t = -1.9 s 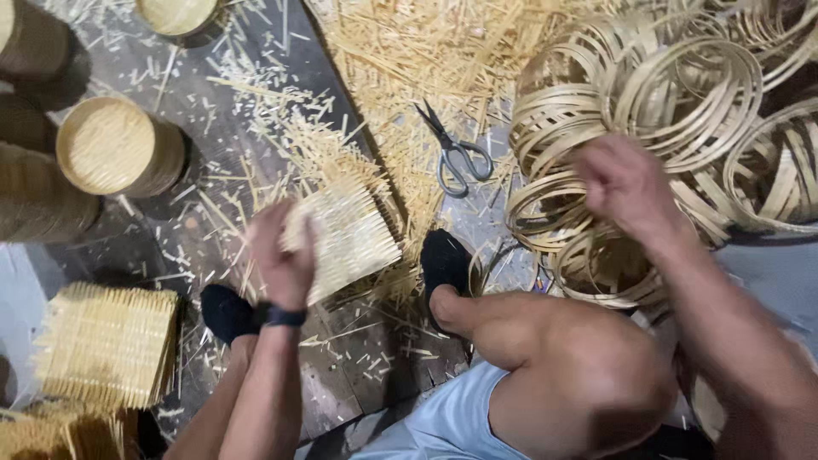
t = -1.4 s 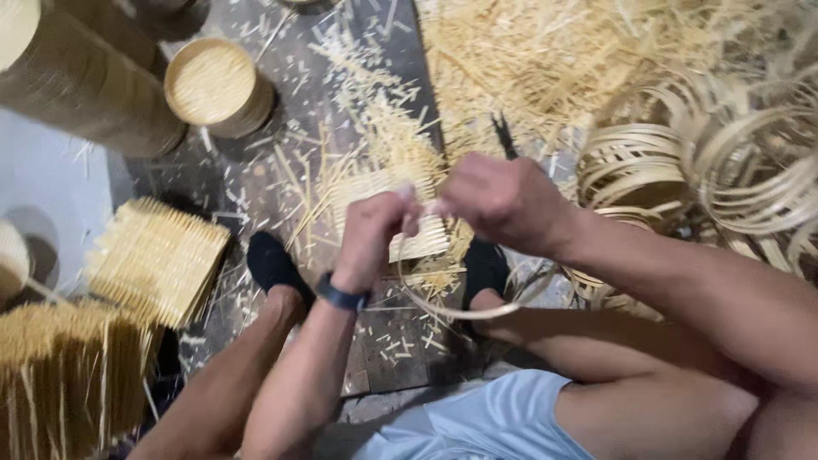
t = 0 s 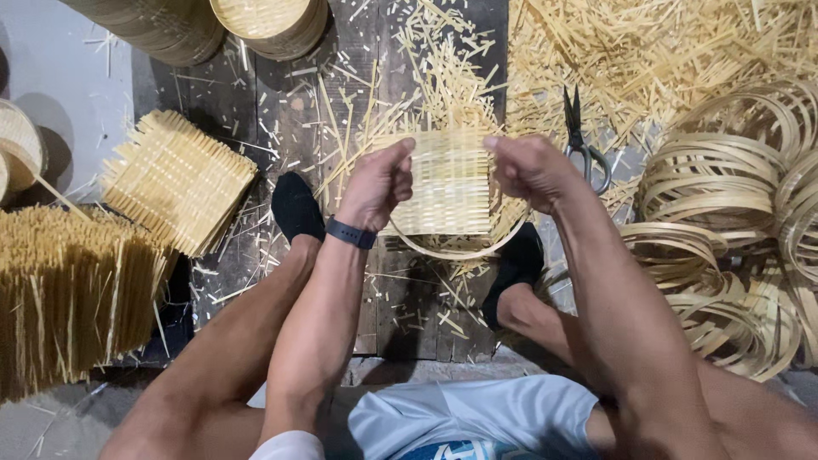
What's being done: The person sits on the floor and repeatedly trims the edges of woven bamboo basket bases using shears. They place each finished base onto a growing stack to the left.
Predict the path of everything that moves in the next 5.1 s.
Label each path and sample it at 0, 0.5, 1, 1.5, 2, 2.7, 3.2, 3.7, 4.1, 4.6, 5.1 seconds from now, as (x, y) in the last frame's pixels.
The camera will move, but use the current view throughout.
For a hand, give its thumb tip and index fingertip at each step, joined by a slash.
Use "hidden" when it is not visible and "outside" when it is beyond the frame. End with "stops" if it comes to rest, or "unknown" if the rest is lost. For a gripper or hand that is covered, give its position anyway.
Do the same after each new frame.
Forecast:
woven bamboo mat: (441, 183) (441, 183) (441, 183) (441, 183) (441, 183) (450, 149) (443, 166) (438, 165) (439, 167) (450, 161) (445, 174)
bamboo hoop: (454, 198) (442, 192) (437, 186) (437, 184) (438, 187) (452, 171) (444, 185) (438, 181) (438, 182) (440, 166) hidden
left hand: (409, 141)/(400, 168) (386, 161)/(384, 160) (391, 184)/(382, 179) (389, 188)/(381, 181) (389, 191)/(383, 185) (427, 138)/(426, 134) (428, 142)/(427, 143) (404, 156)/(391, 151) (399, 172)/(385, 166) (412, 170)/(415, 155) (438, 207)/(406, 176)
right hand: (490, 141)/(517, 166) (484, 168)/(488, 166) (481, 178)/(485, 170) (480, 174)/(484, 167) (480, 179)/(485, 172) (420, 222)/(415, 187) (446, 134)/(446, 139) (411, 134)/(421, 142) (432, 115)/(439, 114) (625, 196)/(629, 194) (542, 186)/(576, 170)

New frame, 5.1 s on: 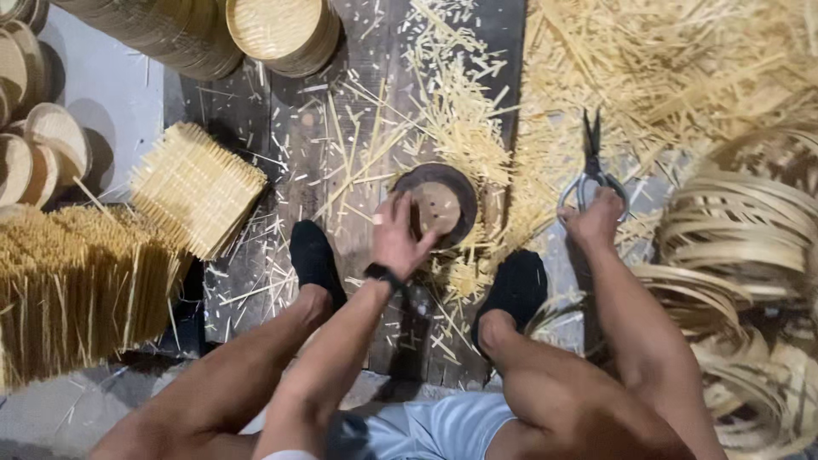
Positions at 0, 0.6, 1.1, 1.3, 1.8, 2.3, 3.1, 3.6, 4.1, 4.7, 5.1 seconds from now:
woven bamboo mat: (437, 208) (442, 213) (444, 219) (446, 220) (452, 221) (451, 226) stops
metal shears: (592, 166) (568, 197) (503, 203) (509, 199) (508, 199) (504, 201) (499, 202) (500, 204) (517, 201) (504, 207) (508, 205)
round dark wooden mold: (433, 206) (437, 210) (442, 217) (443, 218) (452, 220) (453, 226) stops
left hand: (440, 233)/(409, 200) (453, 244)/(445, 184) (453, 249)/(441, 193) (449, 254)/(448, 195) (464, 253)/(451, 194) (466, 252)/(452, 196) (459, 259)/(458, 201) (462, 259)/(460, 202) (460, 268)/(467, 209) (472, 260)/(449, 201) (466, 265)/(456, 204)
right hand: (561, 208)/(600, 192) (553, 230)/(571, 224) (517, 218)/(538, 209) (521, 210)/(538, 197) (523, 213)/(544, 202) (521, 215)/(541, 207) (515, 214)/(538, 202) (521, 213)/(537, 204) (526, 221)/(548, 206) (517, 222)/(541, 206) (520, 217)/(543, 205)

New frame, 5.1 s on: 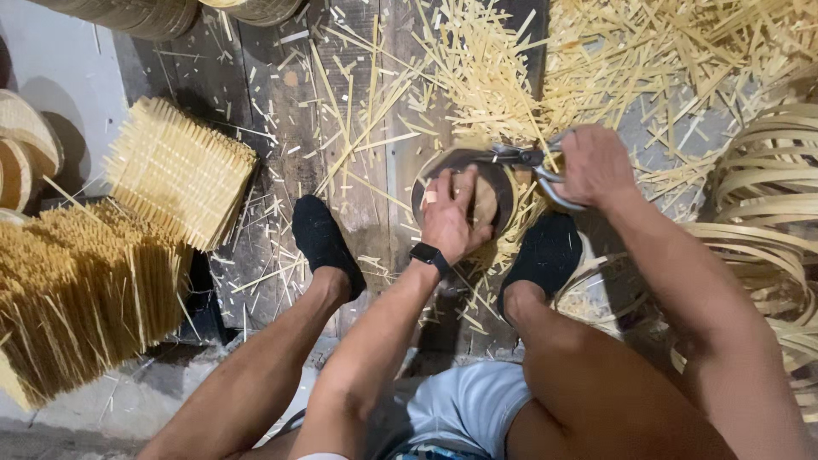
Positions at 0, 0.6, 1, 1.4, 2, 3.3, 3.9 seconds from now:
bamboo hoop: hidden hidden (475, 194) (487, 208) (494, 206) (482, 210) (474, 201)
metal shears: (532, 158) (524, 160) (636, 126) stops
left hand: (484, 232)/(471, 164) (467, 247)/(487, 182) (489, 208)/(453, 166) (461, 174)/(457, 152) (466, 176)/(472, 157) (424, 186)/(421, 181) (432, 217)/(432, 223)
right hand: (546, 170)/(573, 155) (540, 172)/(567, 160) (618, 155)/(662, 141) (506, 190)/(514, 177) (502, 199)/(510, 185) (515, 207)/(529, 208) (518, 208)/(518, 207)

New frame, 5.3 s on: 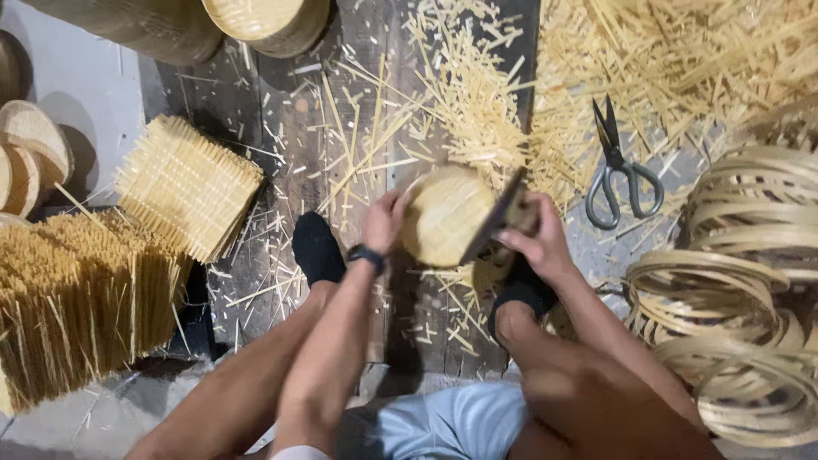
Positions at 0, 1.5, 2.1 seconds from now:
woven bamboo mat: (447, 217) (262, 10) (262, 10)
bamboo hoop: (447, 217) (262, 10) (262, 10)
round dark wooden mold: (496, 217) (475, 187) hidden
woven bamboo mat: (187, 187) (182, 178) (409, 202)
left hand: (406, 199)/(404, 200) (250, 201)/(243, 198) (435, 244)/(450, 226)
right hand: (504, 236)/(521, 203) (534, 223)/(524, 228) (528, 195)/(517, 196)

